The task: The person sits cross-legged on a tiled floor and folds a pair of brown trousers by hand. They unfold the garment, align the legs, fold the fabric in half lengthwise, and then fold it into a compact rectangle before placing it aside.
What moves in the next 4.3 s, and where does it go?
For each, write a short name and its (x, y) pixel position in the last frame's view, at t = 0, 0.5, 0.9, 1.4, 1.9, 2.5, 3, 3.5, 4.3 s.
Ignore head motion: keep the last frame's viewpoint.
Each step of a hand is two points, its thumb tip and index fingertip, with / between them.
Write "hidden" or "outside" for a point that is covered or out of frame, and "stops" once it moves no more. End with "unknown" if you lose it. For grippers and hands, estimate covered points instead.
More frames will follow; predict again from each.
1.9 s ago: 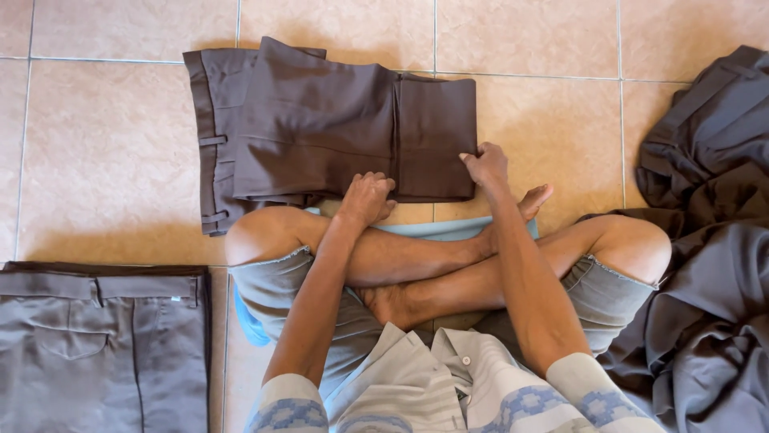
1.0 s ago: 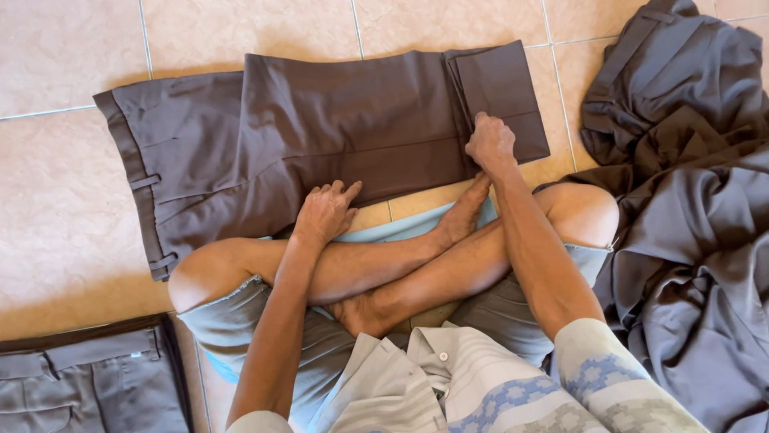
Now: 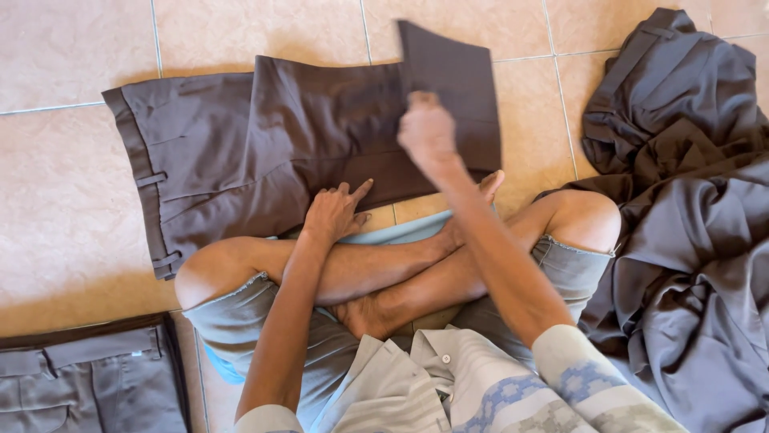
brown trousers: (318, 142) (297, 149) (343, 139) (327, 137) (328, 139) (330, 140) (330, 137) (308, 141) (327, 140)
left hand: (363, 216)/(370, 182) (365, 218)/(370, 189) (374, 197)/(359, 181) (338, 170)/(323, 164) (359, 179)/(350, 179) (354, 179)/(349, 177) (357, 178)/(348, 159) (344, 160)/(340, 157) (375, 163)/(356, 166)
right hand: (410, 118)/(411, 109) (452, 131)/(476, 128) (510, 136)/(519, 139) (493, 118)/(501, 128) (489, 129)/(501, 133) (481, 116)/(514, 89) (488, 129)/(516, 124) (434, 94)/(447, 82) (443, 156)/(450, 154)

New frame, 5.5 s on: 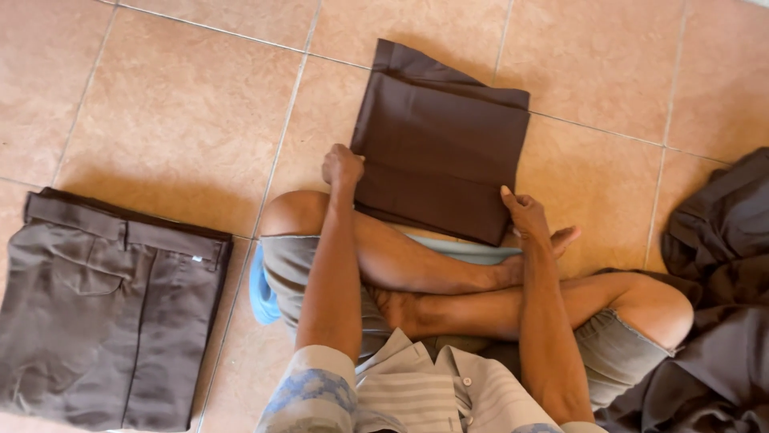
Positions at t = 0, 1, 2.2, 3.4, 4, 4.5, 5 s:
left hand: (360, 157)/(341, 154) (455, 227)/(423, 164) (457, 226)/(424, 165) (453, 222)/(423, 164) (377, 158)/(355, 145) (375, 156)/(363, 145) (369, 152)/(356, 142)
right hand: (502, 188)/(508, 200) (528, 132)/(527, 121) (517, 132)/(514, 125) (469, 182)/(495, 162) (459, 195)/(487, 175) (465, 196)/(490, 181) (461, 200)/(487, 182)

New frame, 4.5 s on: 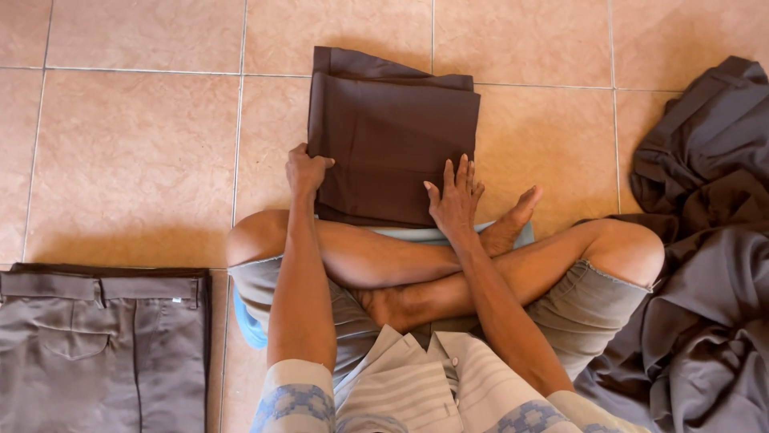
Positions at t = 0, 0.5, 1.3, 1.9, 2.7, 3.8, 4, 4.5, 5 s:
brown trousers: (392, 142) (391, 143) (419, 137) (404, 108) (413, 133) (430, 125) (436, 129) (439, 122) (439, 120)
left hand: (332, 162)/(319, 153) (325, 160)/(310, 152) (422, 222)/(404, 189) (437, 248)/(434, 225) (344, 172)/(328, 168) (366, 163)/(342, 156) (367, 184)/(359, 178) (369, 169)/(361, 171) (369, 178)/(361, 173)
right hand: (426, 183)/(449, 162) (426, 187)/(448, 163) (397, 152)/(407, 138) (453, 93)/(459, 63) (487, 169)/(498, 171) (429, 175)/(457, 153) (436, 175)/(460, 154) (443, 175)/(464, 150) (445, 173)/(466, 149)

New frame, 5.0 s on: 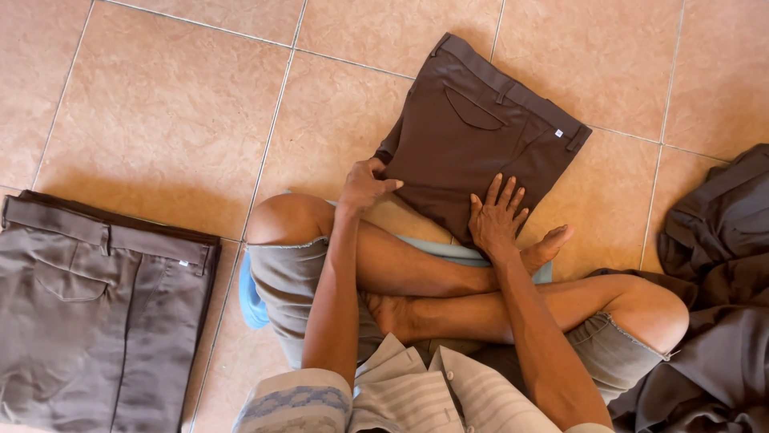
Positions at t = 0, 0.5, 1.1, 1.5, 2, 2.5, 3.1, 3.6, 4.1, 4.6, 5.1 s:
brown trousers: (481, 142) (477, 139) (479, 140) (480, 138) (479, 139) (477, 139) (478, 139) (481, 139) (482, 139) (478, 141) (457, 141)
left hand: (398, 185)/(390, 178) (388, 182)/(380, 179) (396, 170)/(387, 171) (404, 170)/(399, 167) (394, 171)/(382, 172) (389, 173)/(381, 176) (389, 173)/(380, 167) (389, 166)/(384, 154) (398, 175)/(382, 169) (381, 171)/(366, 170) (352, 149)/(341, 143)

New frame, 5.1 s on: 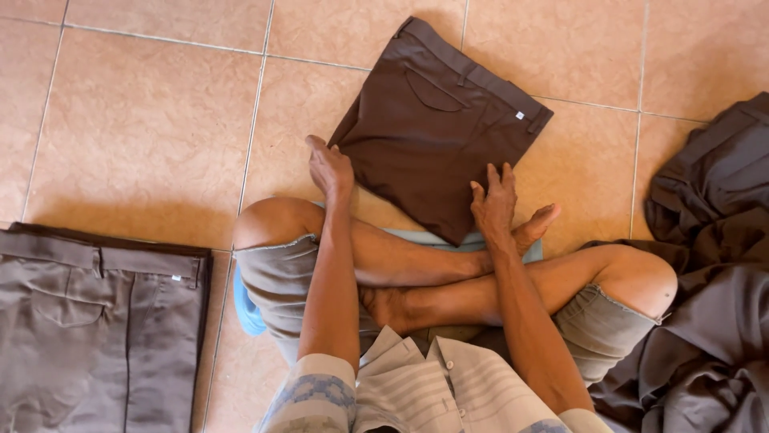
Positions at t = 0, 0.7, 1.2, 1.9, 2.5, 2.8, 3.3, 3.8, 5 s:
brown trousers: (436, 130) (430, 137) (401, 117) (414, 149) (423, 156) (426, 155) (422, 155) (419, 144) (423, 143)
left hand: (333, 149)/(322, 144) (362, 178)/(309, 174) (335, 150)/(300, 120) (379, 149)/(363, 126) (397, 164)/(367, 129) (399, 158)/(368, 128) (397, 159)/(366, 126) (362, 161)/(332, 150) (366, 165)/(341, 142)
right hand: (473, 183)/(491, 163) (483, 171)/(497, 176) (495, 147)/(509, 148) (475, 167)/(493, 172) (393, 145)/(395, 112) (409, 115)/(420, 90) (483, 184)/(509, 193) (483, 170)/(504, 171) (472, 172)/(504, 154)

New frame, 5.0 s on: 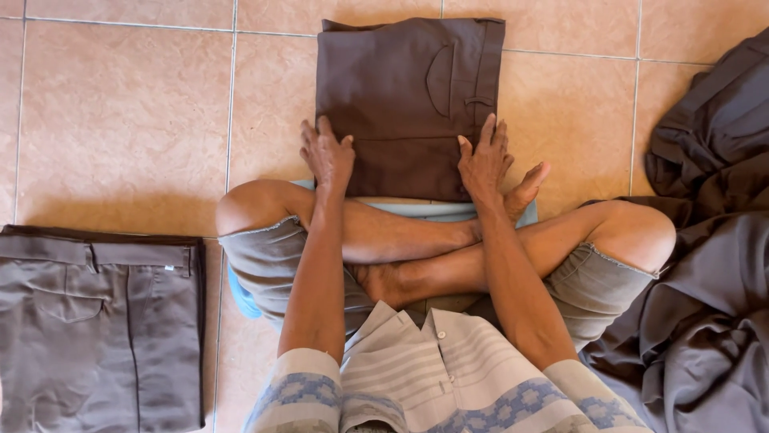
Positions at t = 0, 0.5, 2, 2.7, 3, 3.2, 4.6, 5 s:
brown trousers: (407, 111) (408, 110) (278, 123) outside outside outside (354, 145) (241, 160)
left hand: (350, 139)/(322, 117) (347, 133)/(315, 135) (213, 159)/(180, 147) outside outside outside (331, 197)/(293, 165) (343, 190)/(303, 149)
right hand: (461, 137)/(493, 115) (467, 128)/(502, 130) (364, 87)/(373, 70) outside (66, 346)/(63, 319) (69, 343)/(56, 322) (433, 187)/(470, 152) (440, 171)/(488, 132)

